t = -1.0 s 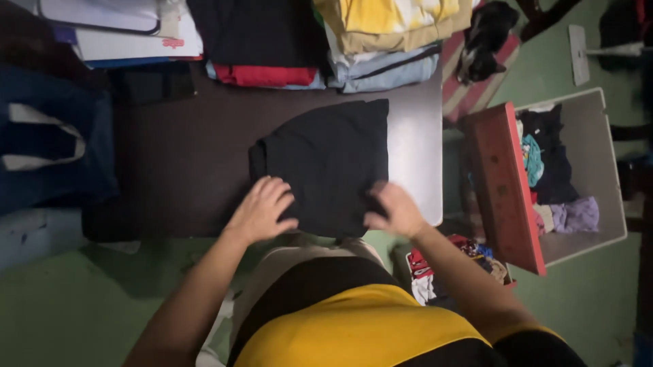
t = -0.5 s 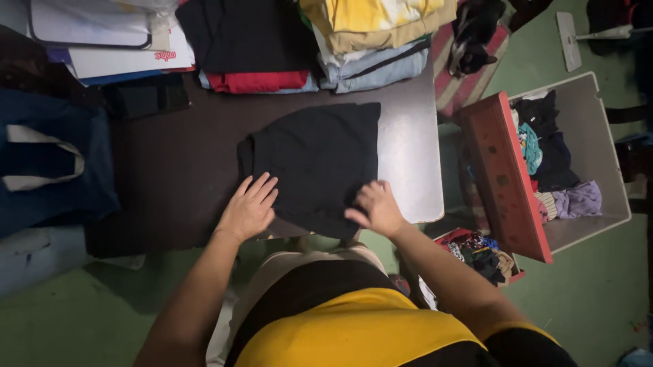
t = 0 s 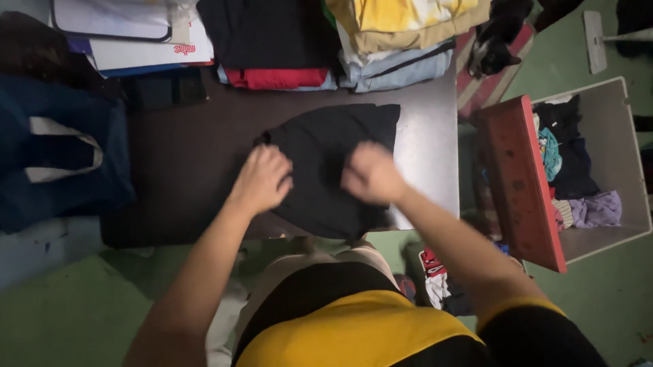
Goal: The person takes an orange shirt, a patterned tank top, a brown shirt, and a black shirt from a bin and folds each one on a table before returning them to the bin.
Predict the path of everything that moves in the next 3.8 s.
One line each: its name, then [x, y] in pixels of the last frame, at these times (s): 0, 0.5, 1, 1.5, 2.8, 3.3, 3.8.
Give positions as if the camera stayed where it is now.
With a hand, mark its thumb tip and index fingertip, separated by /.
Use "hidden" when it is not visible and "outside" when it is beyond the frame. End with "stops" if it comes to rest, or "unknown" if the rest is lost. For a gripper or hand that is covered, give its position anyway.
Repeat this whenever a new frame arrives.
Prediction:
black garment: [329, 168] [327, 166] [331, 158] [331, 155] [348, 164] [363, 165] [313, 103]
left hand: [290, 184]/[288, 165] [276, 207]/[286, 183] [292, 162]/[283, 164] [295, 153]/[284, 159] [329, 154]/[317, 126] [343, 169]/[325, 139] [301, 113]/[282, 95]
right hand: [350, 181]/[352, 165] [354, 227]/[343, 215] [366, 166]/[375, 169] [376, 163]/[382, 158] [348, 188]/[343, 186] [370, 181]/[394, 175] [335, 107]/[340, 91]

